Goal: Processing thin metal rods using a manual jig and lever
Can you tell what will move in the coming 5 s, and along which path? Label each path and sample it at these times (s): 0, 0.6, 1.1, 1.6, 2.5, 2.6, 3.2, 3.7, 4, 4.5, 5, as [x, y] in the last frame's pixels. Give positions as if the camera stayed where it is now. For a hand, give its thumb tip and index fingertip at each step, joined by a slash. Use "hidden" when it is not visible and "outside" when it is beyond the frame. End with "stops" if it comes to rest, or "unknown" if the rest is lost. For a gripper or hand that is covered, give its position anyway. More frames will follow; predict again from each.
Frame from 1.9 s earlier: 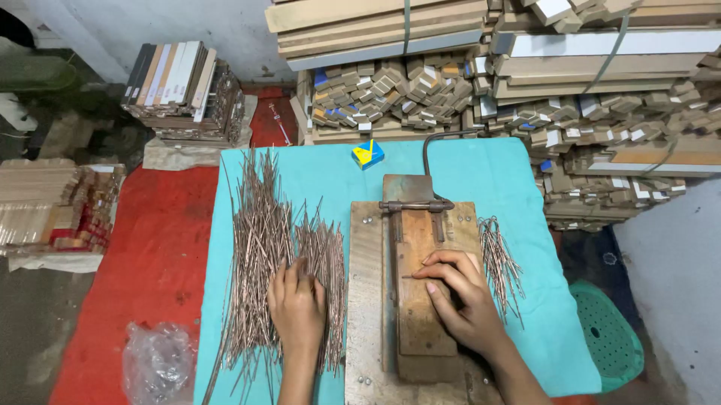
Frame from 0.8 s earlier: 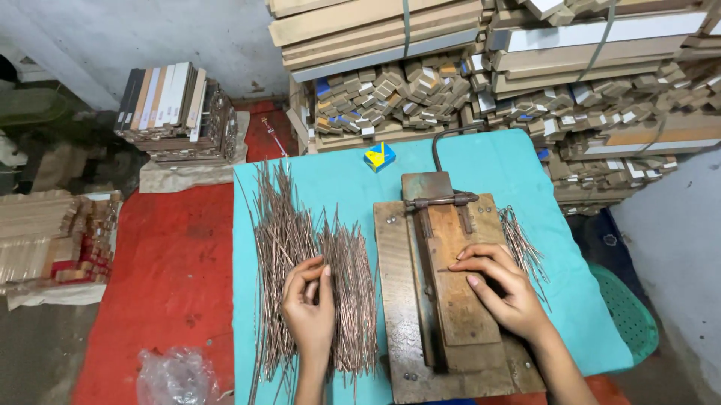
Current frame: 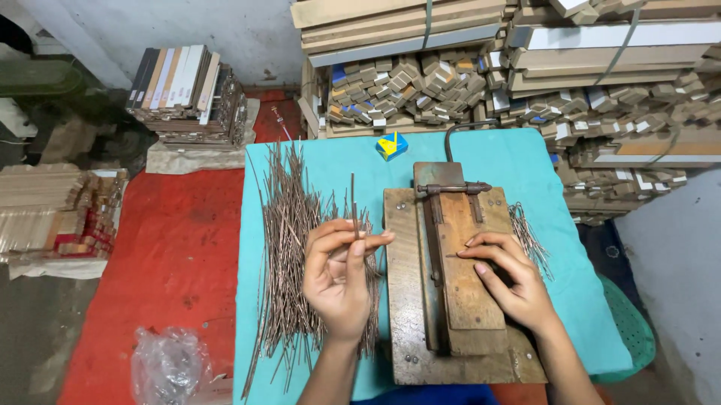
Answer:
pair of thin copper rods: [356, 223] [491, 191] [499, 193] [493, 188] [496, 186] [497, 184] [498, 175] [484, 187] [483, 181] [492, 192] [484, 180]
left hand: [357, 243]/[360, 238] [471, 220]/[465, 210] [496, 211]/[492, 204] [487, 202]/[489, 197] [493, 210]/[495, 193] [495, 212]/[495, 193] [484, 216]/[488, 198] [481, 214]/[482, 199] [480, 215]/[481, 200] [483, 216]/[488, 202] [472, 208]/[469, 181]
right hand: [478, 264]/[463, 254] [458, 271]/[453, 249] [466, 259]/[469, 245] [456, 263]/[459, 244] [458, 257]/[451, 253] [458, 258]/[450, 252] [452, 262]/[445, 255] [504, 226]/[494, 211] [499, 187]/[483, 164] [509, 206]/[490, 193] [489, 175]/[489, 165]

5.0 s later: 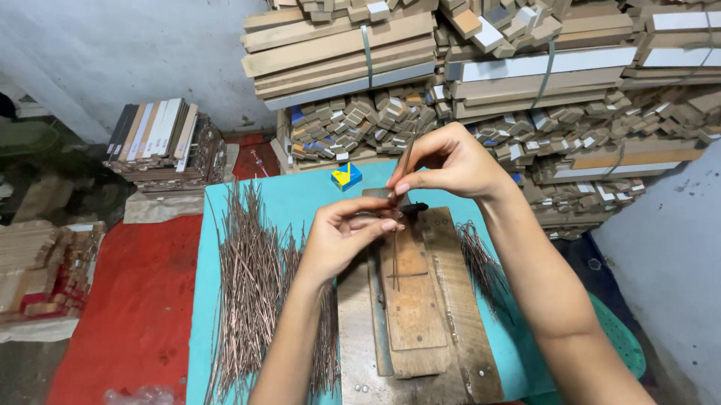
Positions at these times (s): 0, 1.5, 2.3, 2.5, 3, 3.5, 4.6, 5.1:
pair of thin copper rods: [398, 197] [397, 200] [394, 193] [402, 164] [402, 149] [393, 172] [389, 191] [385, 189]
left hand: [394, 224]/[391, 199] [395, 263]/[393, 242] [395, 268]/[394, 249] [386, 261]/[390, 240] [374, 257]/[383, 239] [376, 255]/[383, 232] [396, 273]/[402, 240] [393, 273]/[401, 238]
right hand: [396, 191]/[396, 182] [393, 192]/[393, 183] [393, 194]/[388, 184] [397, 158]/[398, 153] [400, 131]/[403, 128] [389, 153]/[391, 152] [398, 172]/[396, 175] [387, 168]/[404, 180]

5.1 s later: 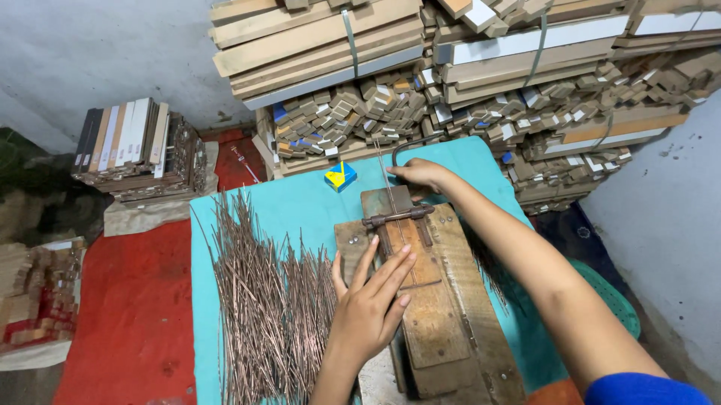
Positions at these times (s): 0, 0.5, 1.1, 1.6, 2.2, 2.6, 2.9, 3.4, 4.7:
bent metal lever handle: [395, 163] [398, 90] [513, 189] [515, 346] [514, 247] [428, 72] [398, 114] [395, 165] [395, 165]
pair of thin copper rods: [391, 202] [392, 200] [405, 230] [415, 267] [415, 267] [414, 261] [415, 260] [412, 261] [405, 231]
left hand: [409, 294]/[413, 254] [407, 293]/[413, 253] [409, 296]/[417, 257] [415, 309]/[417, 258] [418, 300]/[418, 256] [414, 296]/[416, 254] [412, 291]/[417, 252] [412, 293]/[414, 254] [407, 296]/[413, 258]
right hand: [383, 168]/[401, 178] [376, 93]/[391, 83] [468, 197]/[489, 180] [482, 342]/[490, 334] [479, 260]/[500, 225] [416, 97]/[455, 47] [397, 117]/[415, 112] [412, 168]/[414, 180] [395, 195]/[411, 204]

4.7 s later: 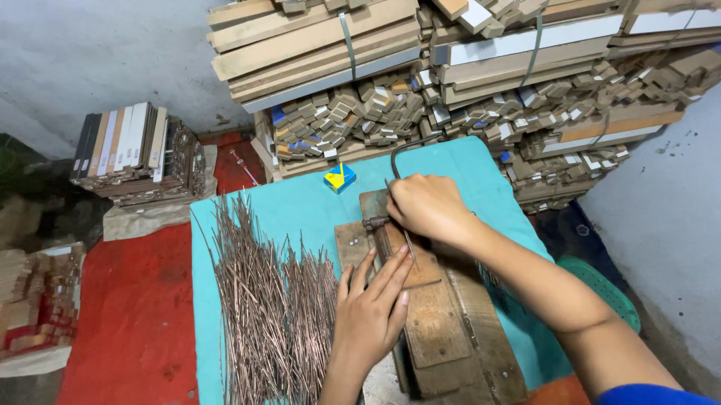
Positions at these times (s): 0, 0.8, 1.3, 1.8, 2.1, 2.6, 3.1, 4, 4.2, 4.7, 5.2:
pair of thin copper rods: [403, 231] [486, 229] hidden hidden hidden hidden hidden hidden hidden hidden hidden
pair of thin copper rods: hidden hidden hidden hidden hidden hidden hidden [337, 297] [334, 291] [319, 245] [322, 210]
left hand: [406, 295]/[411, 257] [405, 293]/[409, 252] [343, 290]/[332, 258] [331, 310]/[305, 280] [325, 311]/[310, 280] [316, 313]/[315, 294] [318, 307]/[309, 289] [315, 294]/[313, 297] [317, 288]/[300, 277] [328, 267]/[324, 246] [334, 239]/[339, 229]
right hand: [393, 195]/[408, 204] [491, 215]/[495, 232] [499, 228]/[498, 233] [335, 263]/[341, 255] [310, 260]/[305, 255] [320, 264]/[310, 256] [329, 263]/[315, 252] [327, 238]/[324, 235] [324, 226]/[324, 225] [316, 190]/[321, 194] [309, 163]/[305, 148]

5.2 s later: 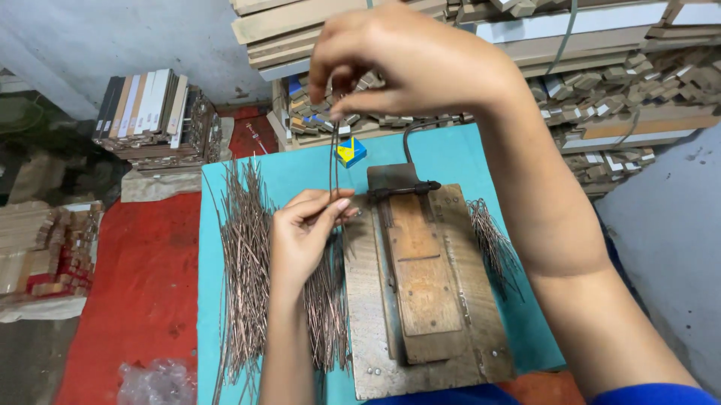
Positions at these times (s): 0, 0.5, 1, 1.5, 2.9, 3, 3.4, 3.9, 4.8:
pair of thin copper rods: [335, 169] [402, 147] [418, 153] [416, 152] [420, 109] [418, 115] [396, 154] [401, 173] [398, 166]
left hand: [344, 203]/[349, 193] [408, 166]/[418, 175] [420, 175]/[426, 160] [406, 190]/[411, 173] [380, 190]/[394, 172] [381, 200]/[395, 181] [395, 236]/[404, 207] [404, 259]/[416, 226] [405, 257]/[412, 223]
right hand: [326, 115]/[323, 99] [401, 138]/[398, 132] [421, 141]/[416, 140] [421, 137]/[415, 142] [419, 101]/[419, 96] [415, 111]/[414, 104] [396, 148]/[394, 147] [399, 172]/[395, 170] [398, 146]/[415, 169]

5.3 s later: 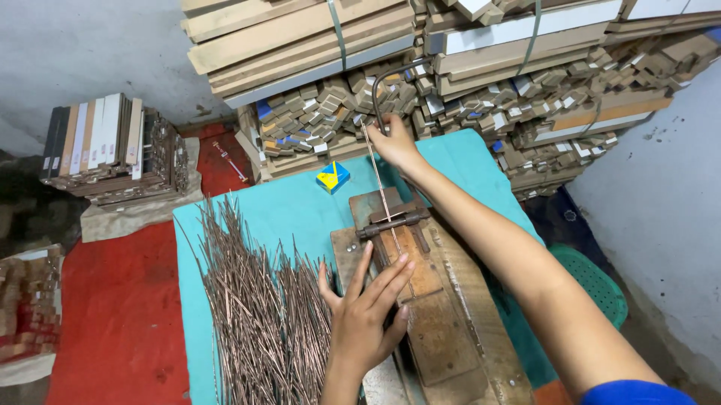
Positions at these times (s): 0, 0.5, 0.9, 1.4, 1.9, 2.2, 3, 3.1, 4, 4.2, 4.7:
bent metal lever handle: [377, 113] [432, 79] [532, 223] [542, 347] [560, 348] [540, 204] [399, 139] [402, 155] [407, 159] stops
pair of thin copper rods: [386, 208] [397, 220] [404, 243] [422, 284] [437, 287] [434, 283] [434, 282] [433, 281] [424, 247] [430, 175] [485, 249]
left hand: [408, 302]/[412, 265] [410, 307]/[415, 263] [413, 310]/[415, 264] [415, 307]/[417, 265] [428, 309]/[435, 271] [431, 312]/[434, 267] [430, 309]/[434, 267] [429, 310]/[432, 267] [427, 311]/[430, 267] [430, 311]/[435, 269] [428, 309]/[437, 270]
right hand: [368, 127]/[375, 121] [405, 97]/[433, 60] [472, 212]/[506, 204] [490, 310]/[503, 306] [529, 304]/[544, 310] [508, 184]/[520, 177] [394, 155]/[402, 148] [392, 168]/[397, 156] [418, 211]/[432, 222] [426, 158]/[438, 169] [480, 223]/[488, 240]

